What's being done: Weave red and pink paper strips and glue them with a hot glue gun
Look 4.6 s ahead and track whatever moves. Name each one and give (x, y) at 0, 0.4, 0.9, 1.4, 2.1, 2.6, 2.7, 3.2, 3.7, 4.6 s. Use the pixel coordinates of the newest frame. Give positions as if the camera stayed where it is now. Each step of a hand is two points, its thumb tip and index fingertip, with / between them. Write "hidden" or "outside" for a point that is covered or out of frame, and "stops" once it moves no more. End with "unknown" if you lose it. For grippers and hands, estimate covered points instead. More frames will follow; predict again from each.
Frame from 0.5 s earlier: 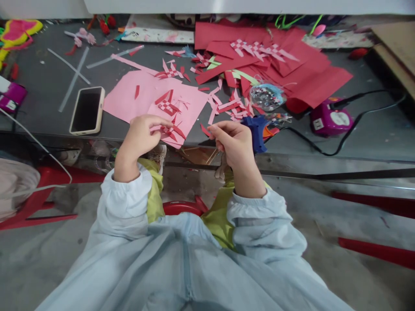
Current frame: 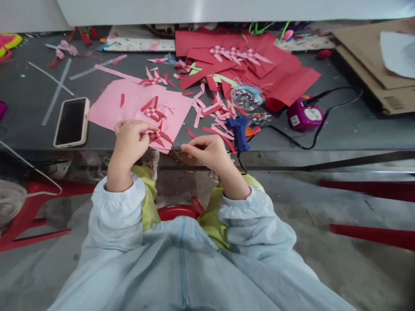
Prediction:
pink paper strip: (197, 117) (197, 117) (197, 117) (197, 117) (198, 103) (215, 114) (215, 120) (208, 127) (206, 131) (212, 130)
left hand: (147, 139)/(159, 136) (156, 123)/(163, 121) (184, 122)/(189, 122) (199, 123)/(199, 120) (195, 118)/(198, 111) (201, 119)/(209, 117) (203, 121)/(210, 124) (208, 131)/(202, 133) (202, 133)/(199, 138) (200, 124)/(197, 130)
right hand: (180, 147)/(187, 155) (175, 161)/(186, 168) (183, 172)/(197, 176) (188, 172)/(203, 176) (193, 155)/(202, 164) (224, 114)/(216, 116) (224, 113)/(216, 116) (211, 122)/(212, 128) (202, 131)/(203, 133) (203, 130)/(204, 133)

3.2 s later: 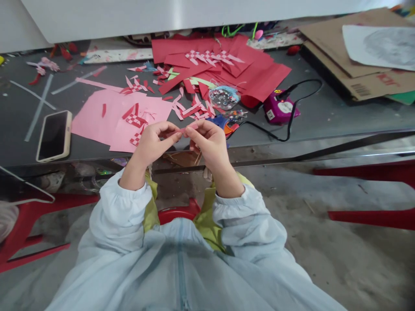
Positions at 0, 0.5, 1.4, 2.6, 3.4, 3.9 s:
woven red and pink paper piece: (136, 139) (136, 139) (136, 139) (136, 139) (138, 142) (144, 146)
pink paper strip: (184, 131) (183, 135) (189, 134) (172, 153) (162, 155) (161, 147)
left hand: (184, 135)/(181, 137) (180, 137)/(178, 142) (177, 129)/(175, 134) (170, 154)/(169, 157) (143, 147)/(136, 137) (147, 144)/(143, 140)
right hand: (185, 127)/(189, 131) (179, 135)/(183, 137) (179, 134)/(183, 137) (171, 152)/(174, 154) (164, 154)/(163, 153) (162, 148)/(166, 146)

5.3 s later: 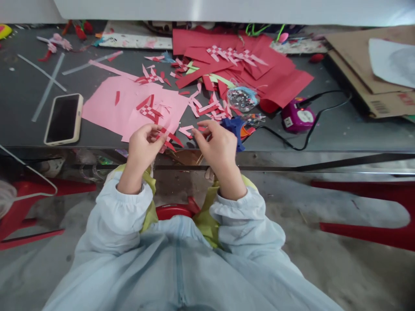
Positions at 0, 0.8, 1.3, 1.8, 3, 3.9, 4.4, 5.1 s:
woven red and pink paper piece: (166, 137) (167, 134) (167, 134) (171, 133) (145, 140) stops
blue hot glue gun: (235, 129) (234, 125) (241, 123) (305, 103) (191, 122) (179, 126) (177, 126) (174, 126)
left hand: (165, 138)/(162, 131) (167, 134)/(164, 127) (169, 134)/(164, 127) (171, 134)/(167, 128) (141, 143)/(142, 135) (132, 155)/(145, 145) (135, 154)/(147, 145) (136, 153)/(147, 145)
right hand: (194, 131)/(197, 127) (228, 132)/(242, 132) (239, 130)/(246, 129) (298, 121)/(292, 115) (194, 138)/(198, 140) (182, 143)/(193, 158) stops

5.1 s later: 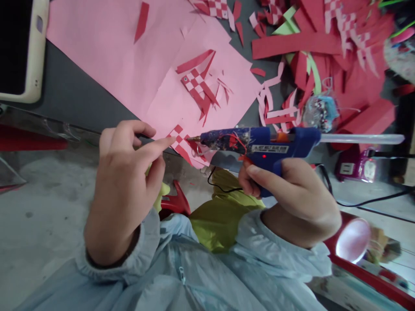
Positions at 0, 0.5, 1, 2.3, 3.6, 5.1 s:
blue hot glue gun: (266, 146) (275, 151) (342, 166) (295, 162) stops
pink paper strip: (246, 143) (246, 143) (246, 143) (241, 137) (221, 135) (189, 145)
left hand: (154, 153)/(176, 142) (155, 152)/(173, 139) (156, 143)/(170, 132) (159, 107)/(168, 102) (155, 132)/(173, 127) (166, 164)/(183, 153)
right hand: (239, 167)/(251, 196) (252, 171)/(253, 187) (323, 193)/(331, 164) (241, 140)/(226, 126) (219, 127)/(219, 124) (206, 135)/(203, 145)

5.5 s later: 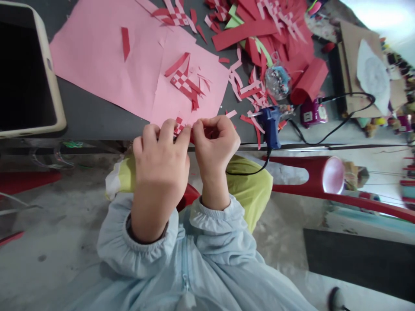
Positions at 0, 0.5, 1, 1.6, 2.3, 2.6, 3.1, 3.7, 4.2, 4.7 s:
woven red and pink paper piece: (180, 127) (180, 127) (188, 131) (185, 131) (183, 128) stops
left hand: (181, 150)/(195, 131) (187, 147)/(197, 128) (184, 149)/(196, 119) (177, 149)/(184, 136) (175, 149)/(186, 134) (175, 149)/(184, 133) (176, 149)/(188, 134) stops
right hand: (200, 122)/(201, 130) (200, 122)/(200, 130) (200, 122)/(201, 129) (211, 120)/(216, 115) (194, 141)/(189, 129) (192, 140)/(188, 129) (205, 134)/(197, 126) (202, 135)/(190, 125) (193, 139)/(187, 128) (194, 138)/(186, 129)

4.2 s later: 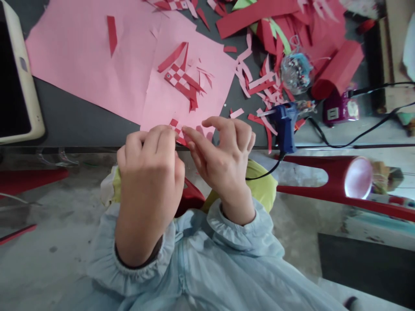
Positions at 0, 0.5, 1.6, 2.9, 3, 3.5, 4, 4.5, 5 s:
left hand: (171, 156)/(184, 139) (171, 155)/(185, 140) (168, 152)/(179, 141) (165, 143)/(174, 135) (165, 143)/(174, 135) (164, 145)/(176, 136) (164, 147)/(175, 135) (164, 145)/(176, 135) (178, 137)/(173, 132)
right hand: (191, 143)/(184, 130) (191, 142)/(183, 131) (250, 113)/(222, 104) (212, 164)/(231, 169) (215, 160)/(207, 155) (204, 123)/(186, 129) (204, 126)/(188, 133) (215, 115)/(199, 119) (206, 129)/(197, 133)

